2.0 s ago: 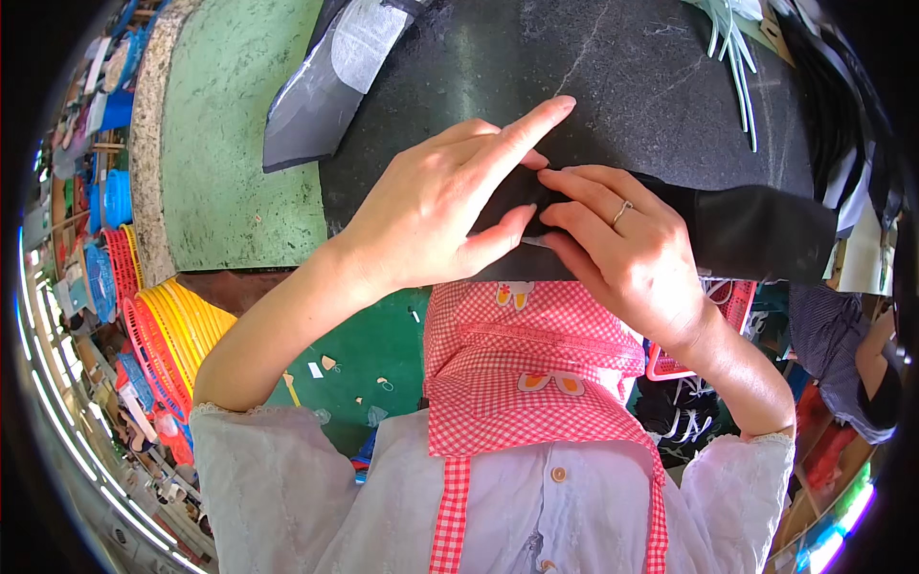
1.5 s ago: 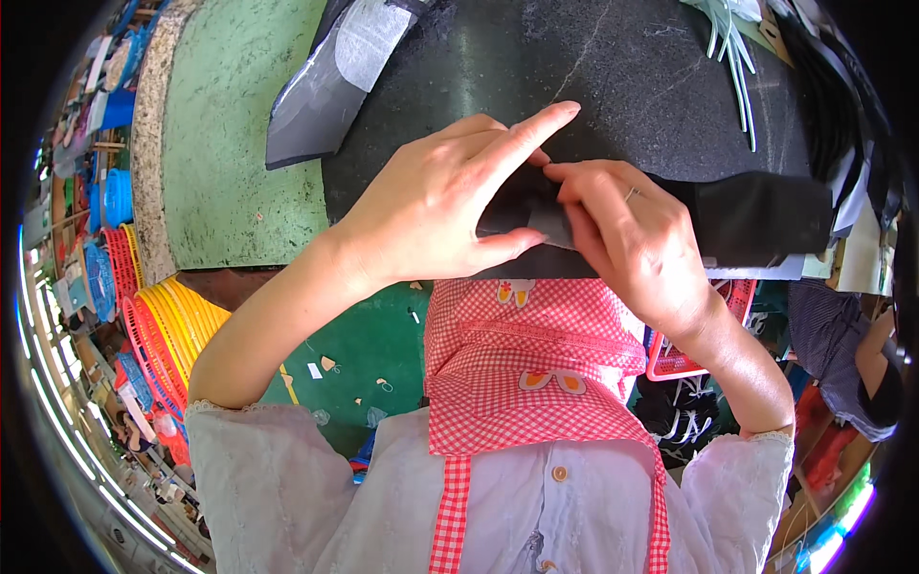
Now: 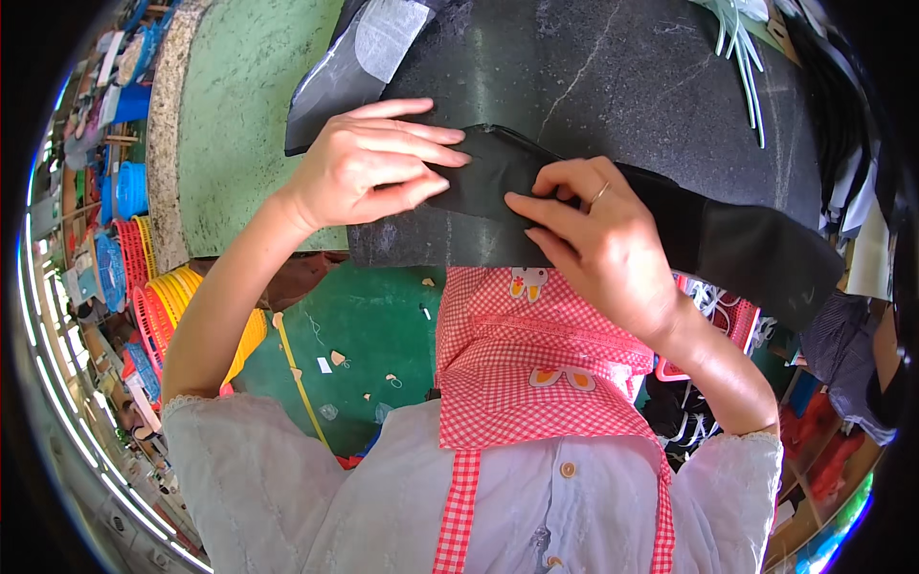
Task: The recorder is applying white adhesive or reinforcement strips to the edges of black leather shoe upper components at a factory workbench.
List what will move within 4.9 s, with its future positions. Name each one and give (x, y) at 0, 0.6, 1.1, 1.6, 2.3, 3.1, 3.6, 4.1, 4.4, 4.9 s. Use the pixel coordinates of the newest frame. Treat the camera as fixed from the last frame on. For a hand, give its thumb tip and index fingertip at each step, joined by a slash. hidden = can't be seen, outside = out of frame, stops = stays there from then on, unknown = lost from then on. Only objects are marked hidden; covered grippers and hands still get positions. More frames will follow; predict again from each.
black leather shoe upper with grey lining: (603, 204) (629, 200) (639, 203) (623, 203) (619, 201) (870, 164) hidden hidden hidden hidden
black leather shoe upper with grey lining: (366, 55) (366, 55) (366, 55) (366, 55) (366, 55) outside outside outside (634, 155) (627, 166)
white reinforcement strip: hidden hidden hidden hidden hidden hidden outside (644, 159) (700, 252) (626, 231)
left hand: (431, 183)/(438, 179) (572, 252)/(623, 227) (688, 273)/(701, 205) (663, 226)/(689, 207) (599, 262)/(652, 233) (426, 40)/outside (322, 7)/outside (464, 32)/outside (614, 270)/(661, 243) (626, 254)/(620, 255)
right hand: (538, 242)/(525, 182) (671, 263)/(655, 223) (782, 241)/(762, 193) (733, 238)/(733, 213) (676, 292)/(689, 236) (880, 200)/(886, 196) (679, 34)/(683, 30) (582, 273)/(575, 257) (700, 227)/(669, 186) (647, 231)/(620, 205)

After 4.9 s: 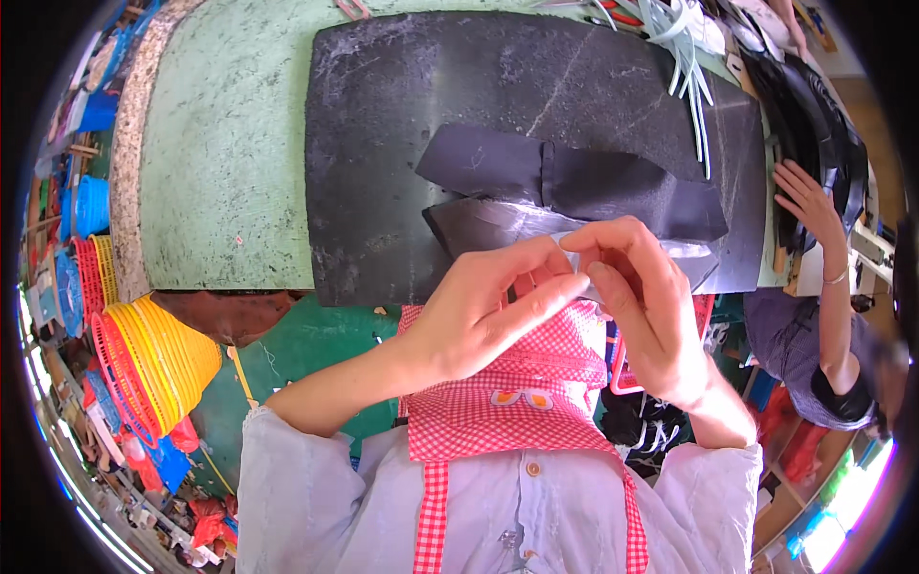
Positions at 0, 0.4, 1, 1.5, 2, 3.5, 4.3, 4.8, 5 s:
black leather shoe upper with grey lining: (572, 204) (572, 204) (569, 203) (576, 201) (592, 212) (621, 232) (617, 244) (606, 250) (610, 253)
white reinforcement strip: (577, 267) (588, 337) (546, 219) (574, 227) (601, 237) hidden hidden hidden hidden
left hand: (578, 289)/(572, 287) (552, 333)/(560, 314) (483, 307)/(509, 277) (496, 296)/(520, 230) (497, 285)/(527, 233) (565, 221)/(586, 209) (474, 189)/(519, 164) (438, 166)/(487, 174) (444, 185)/(491, 172)
right hand: (596, 267)/(571, 245) (608, 334)/(605, 316) (531, 217)/(530, 200) (557, 216)/(571, 209) (666, 251)/(670, 244) (639, 253)/(632, 229) (577, 250)/(560, 199) (557, 276)/(542, 213) (522, 269)/(516, 226)

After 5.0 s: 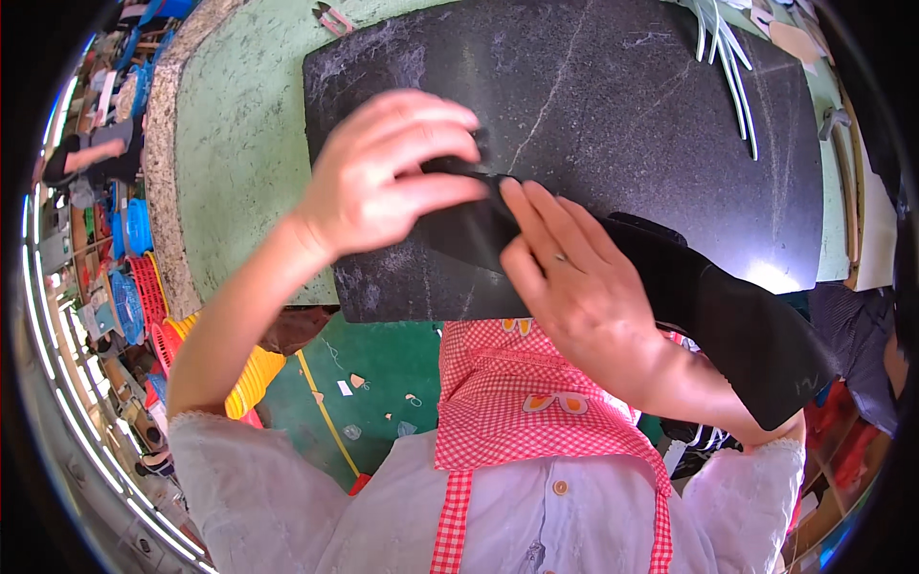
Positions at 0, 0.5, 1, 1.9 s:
black leather shoe upper with grey lining: (625, 270) (619, 260) (624, 251) (610, 259)
left hand: (445, 203)/(492, 182) (569, 361)/(603, 273) (687, 247)/(692, 226) (610, 327)/(652, 285)
right hand: (540, 282)/(530, 236) (714, 307)/(688, 250) (767, 232)/(753, 212) (721, 319)/(718, 278)

